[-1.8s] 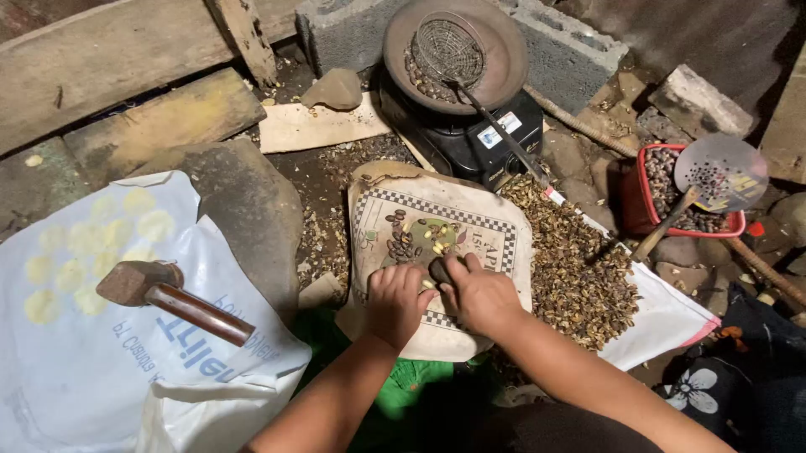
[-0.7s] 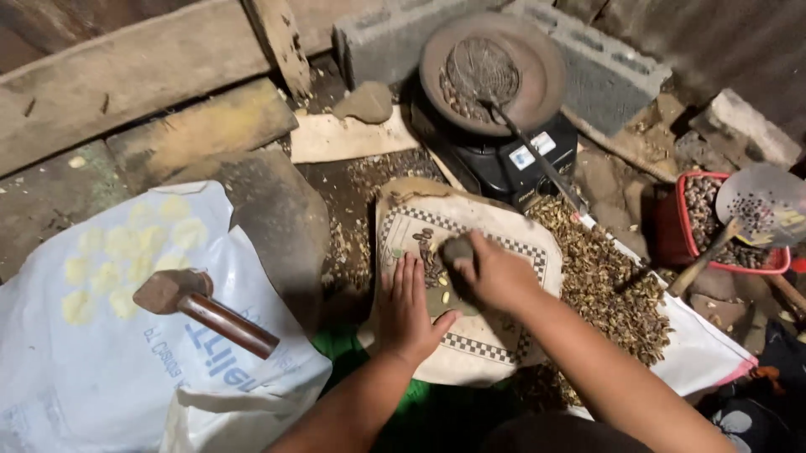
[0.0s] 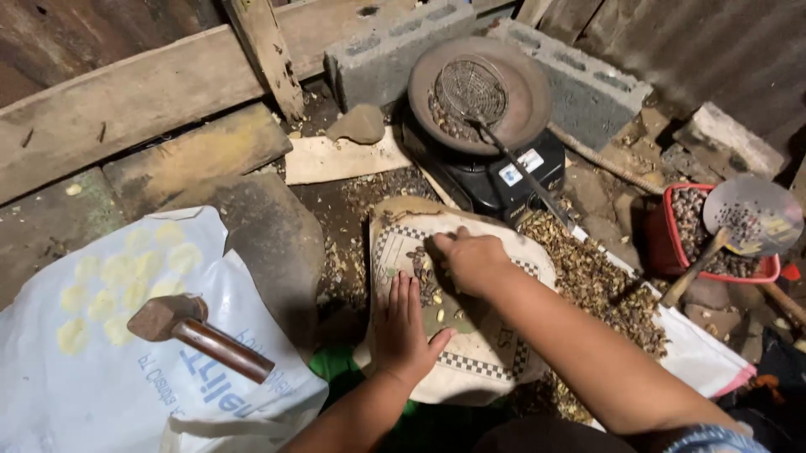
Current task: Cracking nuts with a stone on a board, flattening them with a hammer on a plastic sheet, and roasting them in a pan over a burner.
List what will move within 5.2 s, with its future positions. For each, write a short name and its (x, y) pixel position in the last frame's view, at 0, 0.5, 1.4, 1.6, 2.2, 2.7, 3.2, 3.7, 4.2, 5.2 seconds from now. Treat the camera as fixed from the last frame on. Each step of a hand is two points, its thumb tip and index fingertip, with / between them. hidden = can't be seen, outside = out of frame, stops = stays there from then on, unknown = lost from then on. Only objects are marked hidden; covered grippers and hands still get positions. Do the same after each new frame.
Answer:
round grey stone: (437, 244) (516, 263) (501, 274) (487, 276) (529, 278) stops
handful of pale yellow nut kernels: (437, 303) (437, 303) (437, 303) (437, 303) (437, 303) (437, 303) (437, 303) (437, 303) (428, 321) (422, 346)
left hand: (452, 333)/(411, 278) (423, 243)/(421, 239) (470, 358)/(468, 340) (470, 359)/(470, 340) (470, 363)/(468, 348) (470, 362)/(470, 354) (470, 362)/(471, 352) (453, 322)/(454, 309) (423, 303)/(429, 309) (420, 321)/(428, 327)
right hand: (447, 267)/(440, 242) (516, 271)/(532, 249) (505, 282)/(518, 265) (497, 299)/(499, 268) (467, 272)/(469, 266) (463, 252)/(461, 250) (478, 261)/(471, 261) (471, 285)/(471, 278) (442, 265)/(437, 266) (467, 289)/(458, 280)

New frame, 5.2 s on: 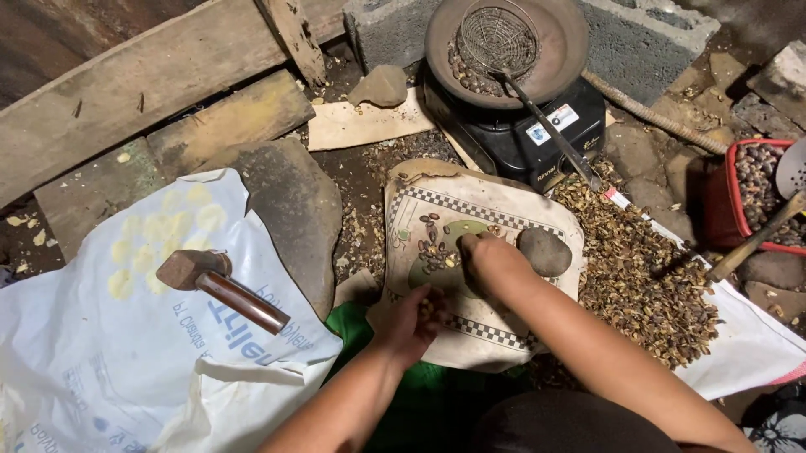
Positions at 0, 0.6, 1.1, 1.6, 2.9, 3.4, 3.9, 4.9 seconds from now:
metal hammer: (210, 279) (210, 279) (210, 279) (210, 279) (181, 276) (162, 276) (171, 284) (100, 273)
handful of pale yellow nut kernels: (427, 311) (443, 309) (453, 326) (299, 214) hidden hidden hidden hidden
left hand: (428, 286)/(436, 293) (434, 282)/(441, 290) (462, 310)/(470, 320) (324, 178)/(340, 181) (128, 295)/(107, 280) (117, 303)/(113, 301) (100, 309)/(72, 292) (134, 319)/(128, 314)
right hand: (478, 256)/(470, 247) (460, 262)/(454, 268) (506, 307)/(505, 296) (376, 240)/(377, 219) (192, 293)/(212, 271) (172, 290)/(197, 272) (180, 303)/(202, 280) (117, 296)/(151, 281)

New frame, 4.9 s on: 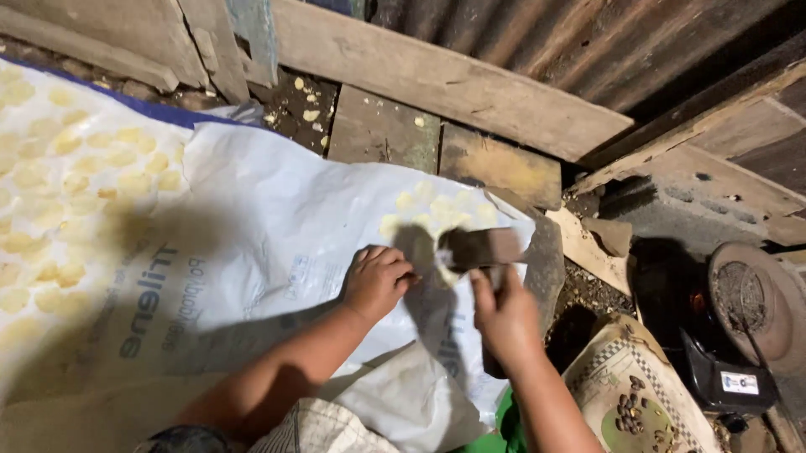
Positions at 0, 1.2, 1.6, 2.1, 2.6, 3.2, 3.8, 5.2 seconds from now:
metal hammer: (486, 258) (434, 274) (450, 247) (413, 262) (429, 259) (400, 253) (433, 193) (378, 221)
left hand: (412, 280)/(409, 272) (375, 255)/(376, 250) (365, 266)/(361, 254) (357, 256)/(357, 255) (366, 256)/(366, 242) (348, 253)/(350, 246) (362, 244)/(353, 237) (339, 275)/(336, 257)
right hand: (474, 280)/(493, 285) (429, 296)/(452, 289) (431, 267)/(440, 259) (406, 277)/(430, 269) (413, 278)/(430, 275) (396, 264)/(420, 254) (413, 220)/(433, 211) (375, 237)/(399, 234)

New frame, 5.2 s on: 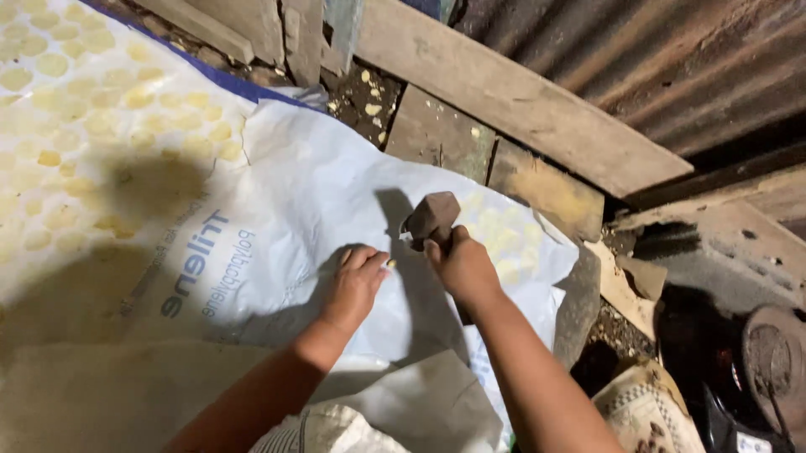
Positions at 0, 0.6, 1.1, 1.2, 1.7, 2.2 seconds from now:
metal hammer: (435, 228) (436, 254) (429, 287) (428, 275) (451, 255) (430, 271)
left hand: (386, 274)/(387, 256) (391, 275)/(393, 269) (380, 274)/(384, 270) (375, 274)/(383, 267) (397, 279)/(401, 273) (381, 262)/(377, 233)
right hand: (429, 242)/(451, 244) (428, 270)/(450, 267) (424, 305)/(446, 295) (425, 293)/(446, 288) (444, 277)/(461, 279) (430, 293)/(450, 287)

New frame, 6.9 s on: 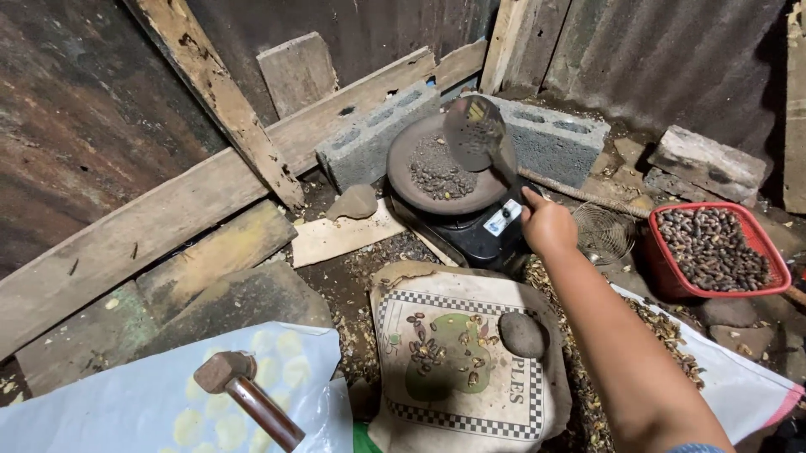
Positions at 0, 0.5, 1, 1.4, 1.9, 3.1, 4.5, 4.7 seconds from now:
round grey stone: (523, 333) (523, 333) (523, 333) (523, 333) (507, 341) (449, 338) (461, 326) (450, 325)
perforated skimmer with wooden handle: (479, 140) (461, 156) stops
right hand: (524, 211)/(522, 189) (516, 227)/(515, 210) (437, 350)/(435, 330) (485, 369)/(488, 345) (507, 357)/(518, 327) (462, 349)/(455, 321) (466, 336)/(472, 311) (460, 338)/(457, 312)

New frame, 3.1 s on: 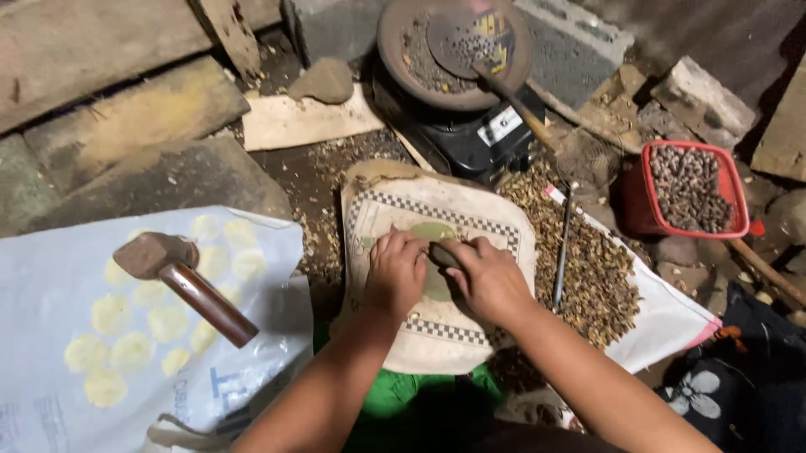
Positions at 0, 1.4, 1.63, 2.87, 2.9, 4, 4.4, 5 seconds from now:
round grey stone: (445, 253) (456, 242) (446, 239) (453, 246) (450, 244) (459, 249) (434, 236) (430, 241)
left hand: (421, 256)/(423, 239) (420, 262)/(417, 247) (420, 253)/(418, 238) (437, 260)/(428, 251) (434, 260)/(427, 249) (433, 257)/(431, 240) (408, 249)/(409, 233) (410, 240)/(415, 229)
right hand: (452, 265)/(448, 235) (456, 253)/(463, 228) (449, 254)/(448, 226) (455, 260)/(460, 228) (450, 261)/(453, 230) (460, 263)/(468, 234) (442, 256)/(442, 222) (437, 262)/(433, 234)

